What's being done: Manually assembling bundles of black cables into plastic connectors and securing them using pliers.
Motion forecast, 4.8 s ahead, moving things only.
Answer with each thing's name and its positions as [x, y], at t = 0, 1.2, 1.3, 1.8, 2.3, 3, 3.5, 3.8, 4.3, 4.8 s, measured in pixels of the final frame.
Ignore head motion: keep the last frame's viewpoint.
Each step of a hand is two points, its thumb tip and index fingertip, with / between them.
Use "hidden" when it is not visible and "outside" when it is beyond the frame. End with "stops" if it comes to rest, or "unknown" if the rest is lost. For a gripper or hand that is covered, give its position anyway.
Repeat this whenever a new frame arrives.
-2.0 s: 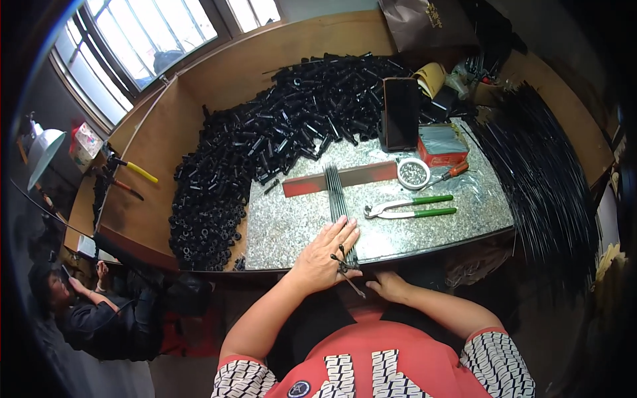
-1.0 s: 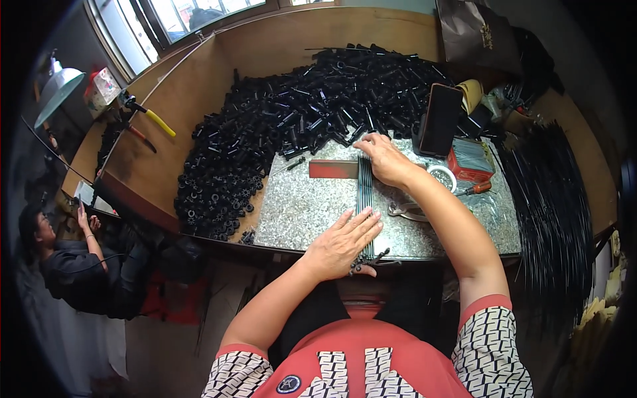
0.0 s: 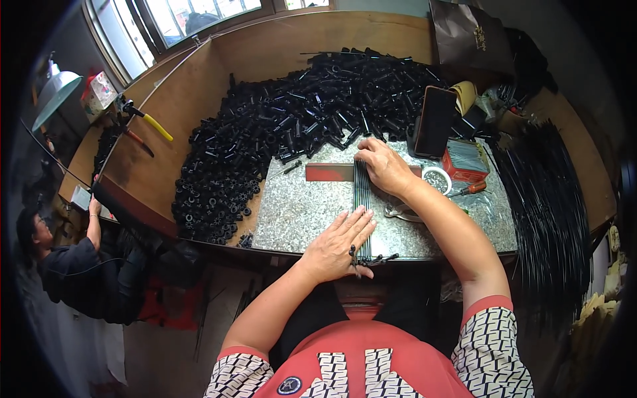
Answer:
left hand: [373, 274]/[372, 220] [370, 272]/[373, 221] [373, 273]/[374, 222] [358, 253]/[375, 221] [364, 255]/[375, 221] unknown
right hand: [369, 161]/[359, 155] [472, 150]/[469, 145] [474, 156]/[470, 152] [477, 159]/[479, 155] [392, 166]/[387, 161] [386, 165]/[378, 159] [381, 165]/[373, 160] [380, 161]/[374, 157] [380, 164]/[378, 163] [375, 165]/[376, 164]

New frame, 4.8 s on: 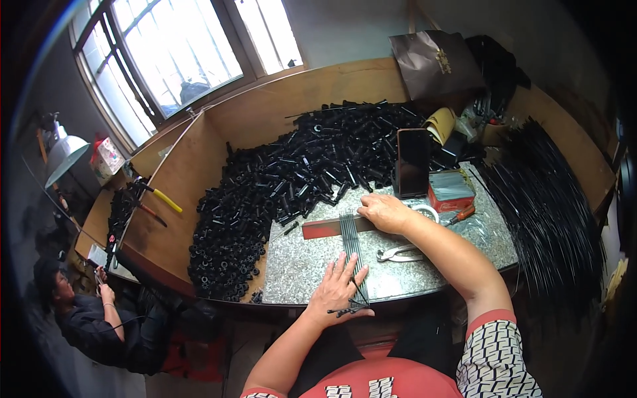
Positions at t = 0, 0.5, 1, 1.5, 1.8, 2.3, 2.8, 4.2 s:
right hand: [366, 214]/[367, 213] [363, 214]/[362, 212] [464, 182]/[463, 180] [466, 182]/[464, 179] [406, 199]/[399, 195] [377, 210]/[375, 208] [374, 211]/[374, 209] [372, 210]/[370, 210]

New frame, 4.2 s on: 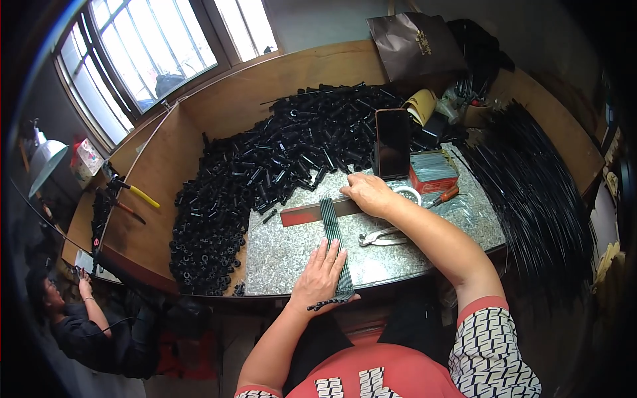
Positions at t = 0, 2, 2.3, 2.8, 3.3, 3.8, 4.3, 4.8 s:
bundle of thin black rods: [332, 237] [343, 236] [340, 244] [342, 244] [307, 270] [300, 277] [292, 280] [289, 279]
left hand: [358, 297]/[343, 250] [362, 293]/[349, 245] [365, 293]/[347, 244] [367, 294]/[351, 241] [371, 303]/[365, 246] [377, 290]/[373, 270] [368, 290]/[366, 275] [364, 288]/[363, 274]
right hand: [352, 194]/[349, 194] [453, 163]/[453, 161] [453, 163]/[453, 158] [456, 155]/[455, 151] [421, 202]/[400, 185] [404, 265]/[378, 258] [405, 265]/[369, 269] [401, 265]/[370, 265]

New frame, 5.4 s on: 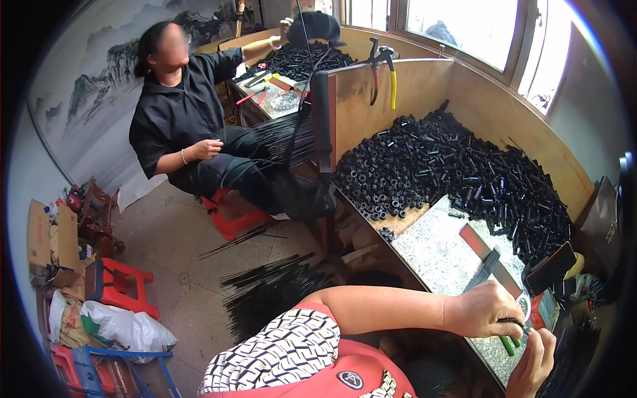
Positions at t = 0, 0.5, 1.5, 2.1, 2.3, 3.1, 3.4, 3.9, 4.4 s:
bundle of thin black rods: [478, 281] [486, 279] [486, 289] [571, 305] [526, 305] [447, 303] [524, 336] [481, 327] [472, 327]
left hand: [513, 339]/[516, 325] [510, 344]/[515, 329] [461, 350]/[492, 321] [497, 330]/[502, 313] [507, 315]/[498, 309] [446, 281]/[452, 289] [450, 359]/[452, 361] [462, 330]/[468, 332] [501, 326]/[526, 291]
right hand: [535, 337]/[535, 329] [530, 346]/[534, 333] [497, 338]/[509, 324] unknown

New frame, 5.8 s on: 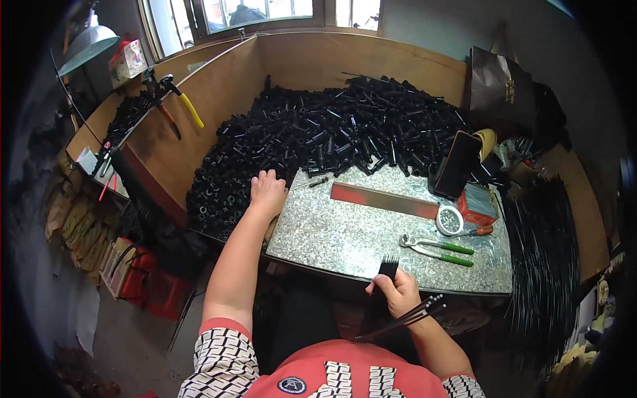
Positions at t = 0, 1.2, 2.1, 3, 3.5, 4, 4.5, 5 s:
bundle of thin black rods: [383, 284] [375, 286] [371, 286] [370, 286] [372, 285] [367, 290] [383, 283] [380, 285]
black plastic connector: hidden [359, 214] [356, 242] [362, 248] [364, 249] [358, 252] [367, 255] [361, 255]
left hand: [279, 191]/[281, 187] [360, 220]/[362, 203] [349, 243]/[356, 226] [356, 248]/[364, 232] [355, 263]/[363, 245] [362, 264]/[368, 249] [364, 268]/[373, 253] [360, 268]/[366, 252]
right hand: [378, 275]/[375, 286] [370, 274]/[367, 284] [366, 273]/[362, 284] [364, 275]/[360, 282] [365, 275]/[360, 279] [361, 281]/[358, 282] [378, 272]/[373, 277] [374, 275]/[368, 275]

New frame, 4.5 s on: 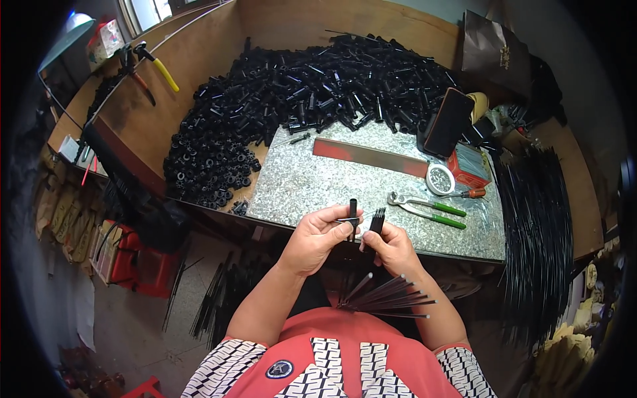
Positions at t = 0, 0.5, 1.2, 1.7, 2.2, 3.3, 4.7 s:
bundle of thin black rods: [370, 244] [367, 246] [361, 251] [357, 252] [354, 255] [354, 257] [357, 260]
black plastic connector: [352, 213] [346, 213] [335, 212] [342, 213] [342, 214] [347, 214] [351, 215]
left hand: [349, 227]/[359, 211] [345, 227]/[351, 210] [336, 224]/[341, 208] [341, 227]/[346, 210] [340, 229]/[346, 211] [337, 221]/[351, 217] [339, 221]/[359, 215]
right hand: [365, 232]/[360, 238] [361, 236]/[355, 236] [363, 235]/[361, 232] [357, 242]/[360, 248] stops

